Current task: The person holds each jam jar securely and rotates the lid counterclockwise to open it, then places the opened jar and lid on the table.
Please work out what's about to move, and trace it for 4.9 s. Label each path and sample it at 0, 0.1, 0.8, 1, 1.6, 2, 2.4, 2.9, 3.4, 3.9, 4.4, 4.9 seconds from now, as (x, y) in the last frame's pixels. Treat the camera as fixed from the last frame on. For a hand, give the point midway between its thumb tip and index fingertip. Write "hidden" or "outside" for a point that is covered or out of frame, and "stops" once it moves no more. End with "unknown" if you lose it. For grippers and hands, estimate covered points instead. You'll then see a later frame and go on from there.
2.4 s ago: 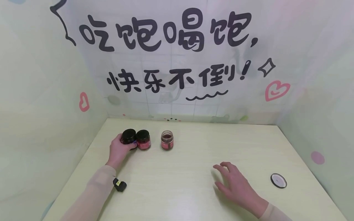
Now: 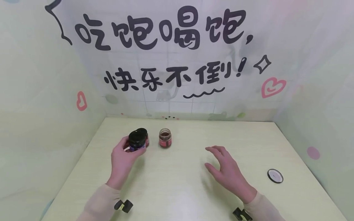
blue-labeled jam jar: (137, 145) (138, 145) (156, 156) (159, 157) (172, 163) (179, 166) (184, 166) (187, 168) (188, 169) (189, 171) stops
black jar lid with white underside: (136, 137) (137, 137) (155, 143) (159, 144) (174, 149) (183, 152) (189, 155) (193, 157) (195, 158) (195, 161) stops
left hand: (136, 142) (137, 143) (154, 150) (158, 152) (170, 162) (178, 165) (182, 168) (186, 170) (187, 171) (188, 174) (187, 176) (188, 177)
right hand: (201, 156) (200, 156) (199, 155) (199, 154) (198, 152) (196, 149) (193, 147) (188, 147) (185, 153) (187, 159) (185, 161) (184, 161)

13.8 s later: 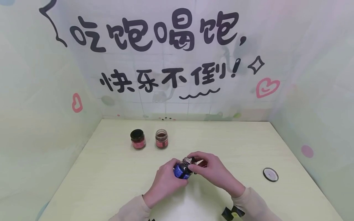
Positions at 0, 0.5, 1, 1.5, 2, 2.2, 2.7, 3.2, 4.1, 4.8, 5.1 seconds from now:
blue-labeled jam jar: (183, 169) (183, 162) (182, 157) (181, 151) (181, 148) (180, 148) (180, 146) (180, 145) (181, 141) stops
black jar lid with white underside: (194, 164) (200, 163) (207, 163) (213, 163) (216, 165) (219, 165) (228, 163) (238, 160) (247, 155) stops
left hand: (180, 173) (180, 166) (179, 160) (178, 154) (178, 151) (178, 150) (177, 149) (177, 148) (178, 143) stops
right hand: (183, 161) (188, 163) (196, 164) (204, 165) (213, 166) (215, 167) (223, 166) (230, 157) (238, 154) (240, 156) (240, 157)

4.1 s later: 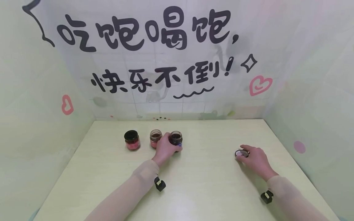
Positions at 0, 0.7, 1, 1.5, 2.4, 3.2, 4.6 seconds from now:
left hand: (173, 143) (172, 142) (172, 142) (172, 143) (173, 144) (174, 138) (166, 148)
right hand: (233, 152) (235, 155) (235, 155) (235, 156) (235, 156) (232, 151) (211, 148)

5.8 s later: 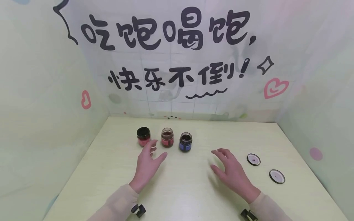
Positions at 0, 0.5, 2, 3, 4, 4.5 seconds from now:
left hand: (157, 147) (147, 143) (138, 137) (141, 137) (143, 140) (148, 141)
right hand: (207, 159) (204, 162) (202, 171) (201, 175) (203, 163) (201, 159)

